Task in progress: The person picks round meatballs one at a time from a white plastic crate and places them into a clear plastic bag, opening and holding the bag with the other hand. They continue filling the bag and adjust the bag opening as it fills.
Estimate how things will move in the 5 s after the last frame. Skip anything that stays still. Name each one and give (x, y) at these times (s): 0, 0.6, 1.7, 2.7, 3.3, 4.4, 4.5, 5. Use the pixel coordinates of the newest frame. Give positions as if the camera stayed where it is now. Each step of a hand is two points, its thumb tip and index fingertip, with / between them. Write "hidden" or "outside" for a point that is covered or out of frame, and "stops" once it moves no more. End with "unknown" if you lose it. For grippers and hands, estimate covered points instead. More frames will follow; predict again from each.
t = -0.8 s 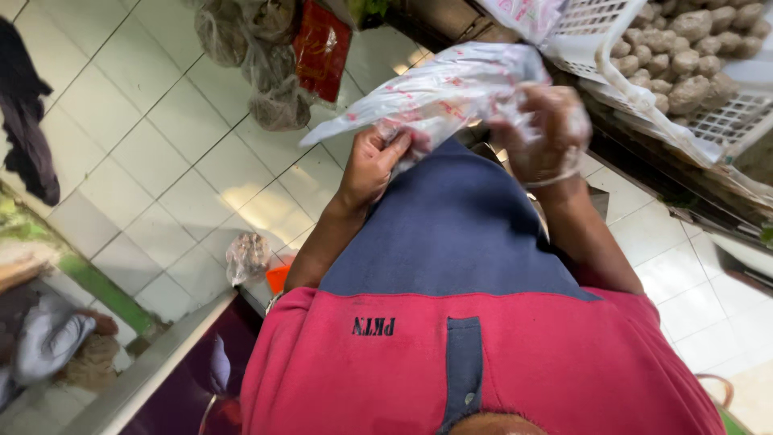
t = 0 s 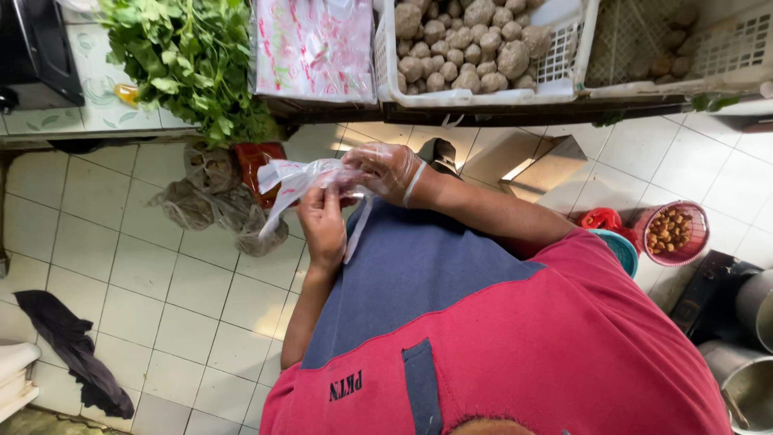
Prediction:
clear plastic bag with pink print: (312, 187) (335, 173) (359, 137) (302, 118) (328, 34) outside outside (299, 1)
left hand: (333, 186)/(341, 184) (365, 169)/(370, 168) (336, 175)/(320, 153) (392, 172)/(394, 136) (296, 87)/(274, 68) (306, 50)/(265, 13) (300, 55)/(267, 15) (281, 72)/(272, 38)
right hand: (350, 181)/(344, 160) (365, 159)/(360, 155) (438, 10)/(413, 10) (300, 74)/(286, 81) outside (305, 24)/(297, 15) (301, 35)/(295, 18) outside

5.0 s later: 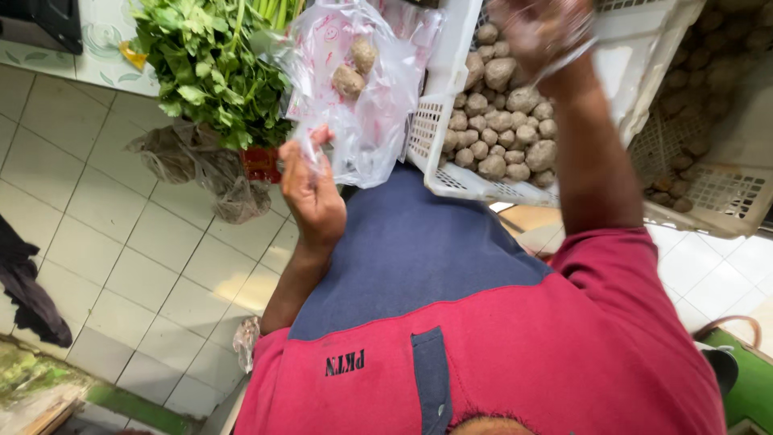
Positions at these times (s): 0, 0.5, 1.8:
clear plastic bag with pink print: (356, 97) (360, 96) (376, 93)
round grey-brown meatball: hidden (515, 33) (335, 88)
left hand: (321, 156)/(321, 127) (316, 147)/(309, 109) (323, 143)/(323, 108)
right hand: (490, 23)/(490, 15) (506, 53)/(512, 17) (507, 0)/outside

